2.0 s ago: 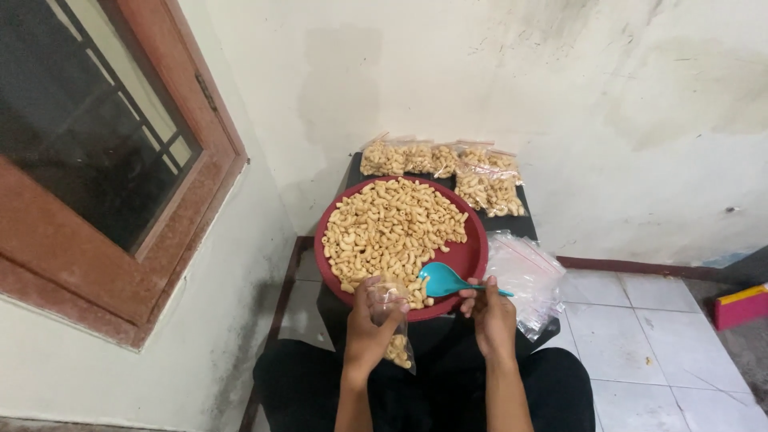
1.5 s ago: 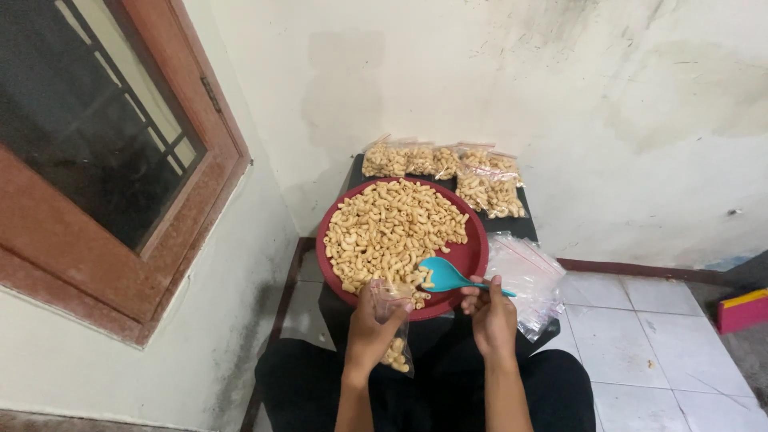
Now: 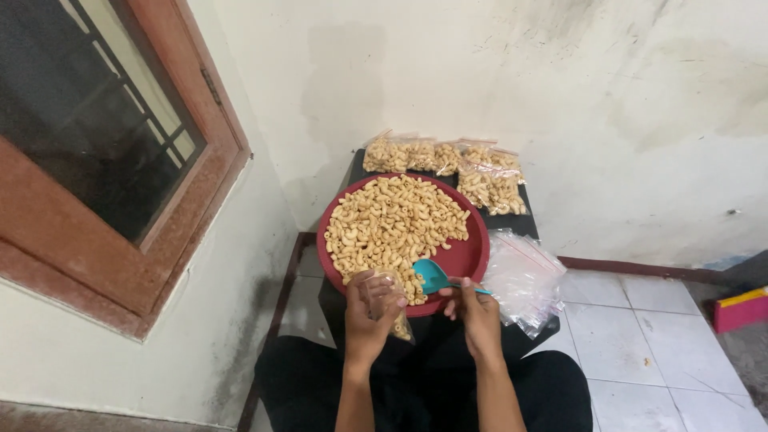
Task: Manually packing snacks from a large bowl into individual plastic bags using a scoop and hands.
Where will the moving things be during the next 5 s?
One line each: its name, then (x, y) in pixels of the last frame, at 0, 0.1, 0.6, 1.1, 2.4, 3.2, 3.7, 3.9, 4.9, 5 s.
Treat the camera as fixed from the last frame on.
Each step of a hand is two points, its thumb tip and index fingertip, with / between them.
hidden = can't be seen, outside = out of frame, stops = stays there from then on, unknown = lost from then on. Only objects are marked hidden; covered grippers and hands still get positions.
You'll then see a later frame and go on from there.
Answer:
teal plastic scoop: (437, 278) (440, 276) (444, 268) (442, 274) (453, 265) (465, 265) (442, 280) (446, 278) (451, 257) (437, 265)
left hand: (403, 300)/(375, 272) (402, 301)/(374, 272) (405, 304)/(384, 279) (404, 301)/(383, 280) (412, 307)/(388, 282) (412, 309)/(386, 276) (404, 304)/(374, 271) (404, 304)/(375, 271) (413, 309)/(387, 279) (413, 309)/(386, 278)
right hand: (466, 278)/(447, 283) (477, 275)/(456, 278) (490, 275)/(467, 273) (474, 274)/(454, 277) (513, 276)/(484, 274) (501, 276)/(482, 276) (481, 274)/(458, 280) (496, 274)/(471, 279) (508, 278)/(480, 273) (496, 287)/(468, 281)

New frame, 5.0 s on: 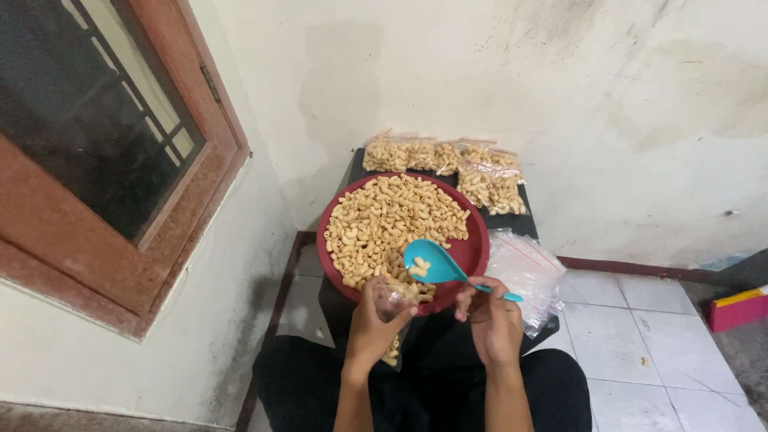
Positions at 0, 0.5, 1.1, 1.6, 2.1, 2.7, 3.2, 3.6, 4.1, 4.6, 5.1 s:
teal plastic scoop: (439, 265) (470, 265) (446, 279) (454, 253) (471, 260) (439, 287) (458, 263) (440, 281) (452, 282) (445, 281) (443, 272)
left hand: (414, 309)/(387, 278) (403, 301)/(379, 273) (396, 298)/(370, 270) (413, 306)/(387, 276) (408, 302)/(384, 274) (409, 300)/(382, 270) (423, 309)/(401, 280) (428, 314)/(403, 277) (399, 297)/(376, 270) (399, 297)/(376, 269) (425, 314)/(401, 276)
right hand: (498, 287)/(470, 282) (497, 276)/(481, 276) (496, 274)/(469, 279) (500, 285)/(475, 276) (499, 276)/(484, 274) (473, 279)/(454, 284) (506, 281)/(488, 277) (493, 295)/(471, 295) (470, 281)/(458, 286) (487, 275)/(466, 278) (495, 290)/(472, 287)

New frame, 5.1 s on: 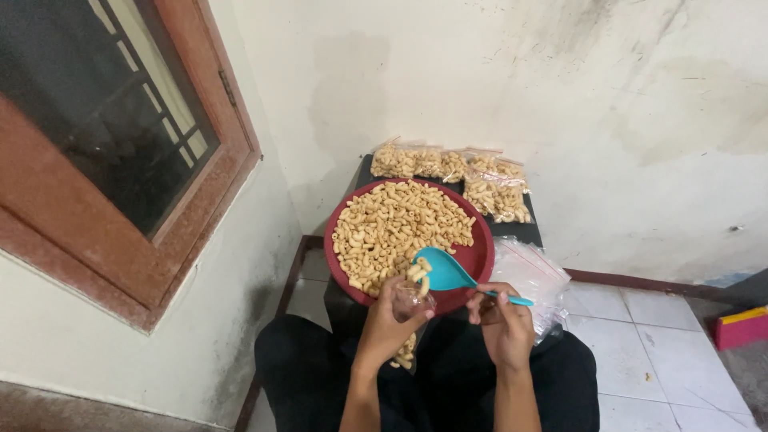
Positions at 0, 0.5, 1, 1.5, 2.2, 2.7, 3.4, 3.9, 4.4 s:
teal plastic scoop: (450, 272) (458, 264) (438, 289) (453, 274) (453, 260) (436, 286) (454, 258) (452, 263) (433, 290)
small clear bag of cashews: (406, 326) (406, 318) (393, 306) (394, 316) (405, 319) (397, 310) (403, 321) (400, 314) (381, 299)
left hand: (431, 313)/(408, 276) (422, 304)/(405, 274) (394, 287)/(377, 269) (404, 295)/(387, 275) (420, 302)/(403, 275) (405, 292)/(391, 273) (417, 301)/(402, 279) (412, 296)/(397, 274) (371, 283)/(359, 269)
right hand: (501, 292)/(478, 288) (503, 291)/(485, 285) (464, 283)/(448, 290) (501, 280)/(482, 279) (508, 287)/(485, 279) (463, 283)/(447, 286) (505, 287)/(484, 278) (490, 286)/(474, 279) (458, 284)/(443, 290)

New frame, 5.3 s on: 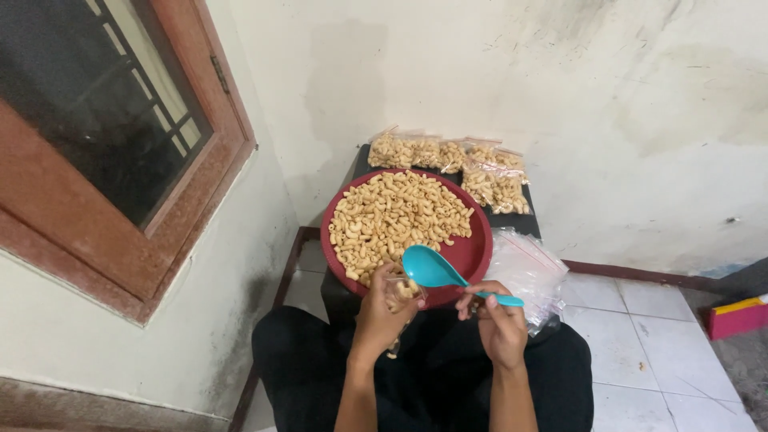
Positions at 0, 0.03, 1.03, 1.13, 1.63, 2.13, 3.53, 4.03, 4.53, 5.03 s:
teal plastic scoop: (436, 270) (436, 270) (440, 271) (443, 270) (457, 256) (438, 259) (452, 251) (456, 263) (430, 278) (448, 265)
small clear bag of cashews: (398, 313) (398, 313) (386, 300) (385, 301) (388, 304) stops
left hand: (421, 303)/(396, 264) (421, 304)/(397, 265) (392, 283)/(366, 260) (395, 284)/(366, 260) (404, 290)/(371, 260) (409, 289)/(389, 262) (413, 291)/(388, 264) (386, 280)/(382, 265) (392, 284)/(379, 264) (410, 292)/(381, 263)
right hand: (490, 296)/(467, 291) (488, 296)/(465, 292) (468, 273)/(451, 270) (476, 273)/(459, 270) (499, 273)/(481, 264) (493, 287)/(470, 277) (490, 292)/(474, 278) (478, 276)/(467, 272) (461, 275)/(444, 274) (492, 275)/(474, 269)

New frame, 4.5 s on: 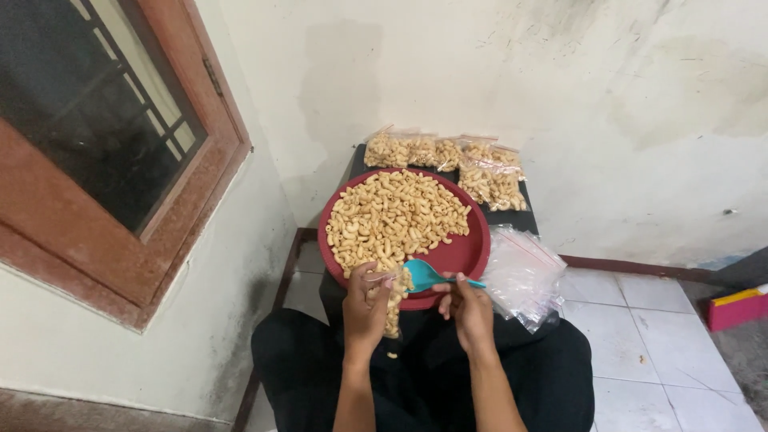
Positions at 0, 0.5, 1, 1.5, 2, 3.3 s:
teal plastic scoop: (428, 277) (446, 264) (429, 266) (429, 263) (448, 270) (434, 267)
small clear bag of cashews: (386, 305) (389, 307) (394, 311) (394, 310) (390, 305) (400, 314)
left hand: (390, 284)/(377, 264) (408, 291)/(379, 263) (415, 295)/(392, 265) (413, 293)/(390, 260) (403, 287)/(380, 257) (423, 302)/(392, 266)
right hand: (459, 274)/(443, 273) (490, 272)/(472, 267) (485, 286)/(461, 281) (473, 303)/(455, 292) (477, 279)/(461, 277) (493, 291)/(466, 284)

